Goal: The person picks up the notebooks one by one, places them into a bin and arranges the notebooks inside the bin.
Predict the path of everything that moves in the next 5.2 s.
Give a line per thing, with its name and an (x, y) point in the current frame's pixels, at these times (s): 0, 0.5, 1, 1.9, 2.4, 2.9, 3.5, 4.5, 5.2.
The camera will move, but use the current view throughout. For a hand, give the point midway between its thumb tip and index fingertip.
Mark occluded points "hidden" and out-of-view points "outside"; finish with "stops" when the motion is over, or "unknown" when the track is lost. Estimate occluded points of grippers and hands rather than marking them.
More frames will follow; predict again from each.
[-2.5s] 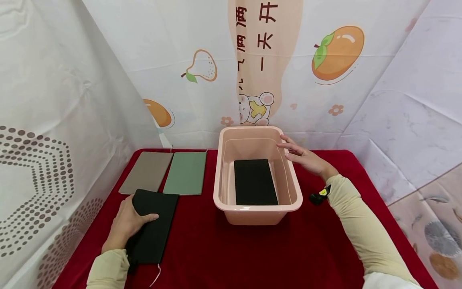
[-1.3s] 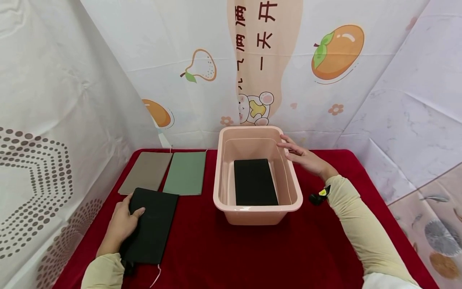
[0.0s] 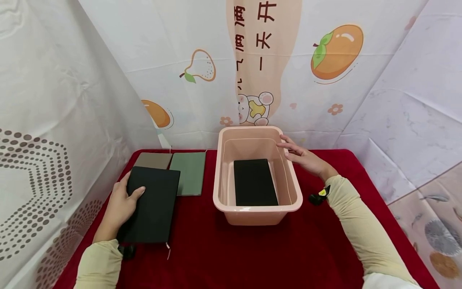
black notebook with ribbon: (149, 205) (152, 193) (154, 184) (161, 162) (171, 152) (180, 145) (197, 140) (222, 139) (234, 141)
left hand: (131, 179) (132, 167) (132, 158) (138, 137) (145, 127) (156, 121) (173, 115) (200, 115) (212, 117)

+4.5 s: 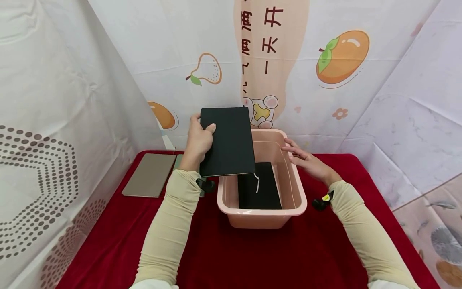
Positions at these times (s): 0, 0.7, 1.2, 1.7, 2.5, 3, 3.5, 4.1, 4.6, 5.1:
black notebook with ribbon: (227, 141) (239, 143) (246, 145) (251, 149) (257, 153) (259, 158) (260, 160) (260, 167) (259, 171) (259, 174)
left hand: (205, 117) (218, 119) (225, 120) (230, 123) (235, 125) (239, 130) (242, 135) (244, 142) (244, 148) (245, 152)

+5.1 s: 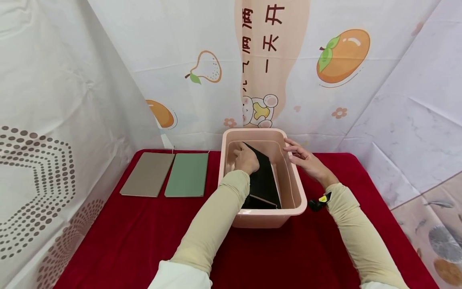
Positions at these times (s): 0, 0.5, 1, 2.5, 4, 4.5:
black notebook with ribbon: (259, 173) (260, 175) (260, 176) (258, 181) stops
left hand: (245, 152) (246, 153) (246, 155) (251, 152) (271, 124) (272, 118)

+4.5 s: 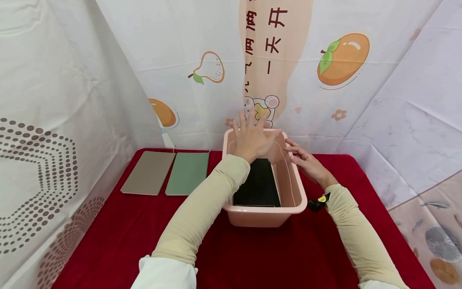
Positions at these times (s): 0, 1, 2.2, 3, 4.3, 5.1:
left hand: (274, 118) (255, 117) (228, 120) (219, 125) (205, 138) (196, 145)

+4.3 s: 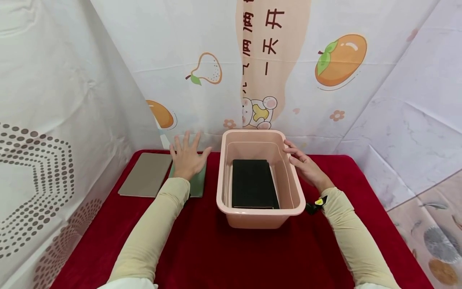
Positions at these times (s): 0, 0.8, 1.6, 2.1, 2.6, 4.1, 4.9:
left hand: (203, 140) (194, 146) (188, 152) (184, 159) (179, 161) (176, 178) (177, 172)

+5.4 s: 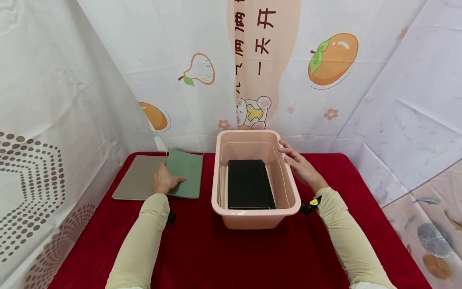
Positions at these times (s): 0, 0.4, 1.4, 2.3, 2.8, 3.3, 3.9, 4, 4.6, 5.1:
green notebook: (183, 173) (183, 173) (184, 171) (180, 168) (180, 162) (179, 155) (178, 148) (178, 146) (178, 138) (182, 135)
left hand: (171, 170) (170, 168) (172, 165) (167, 161) (166, 154) (164, 149) (162, 141) (162, 140) (160, 132) (164, 127)

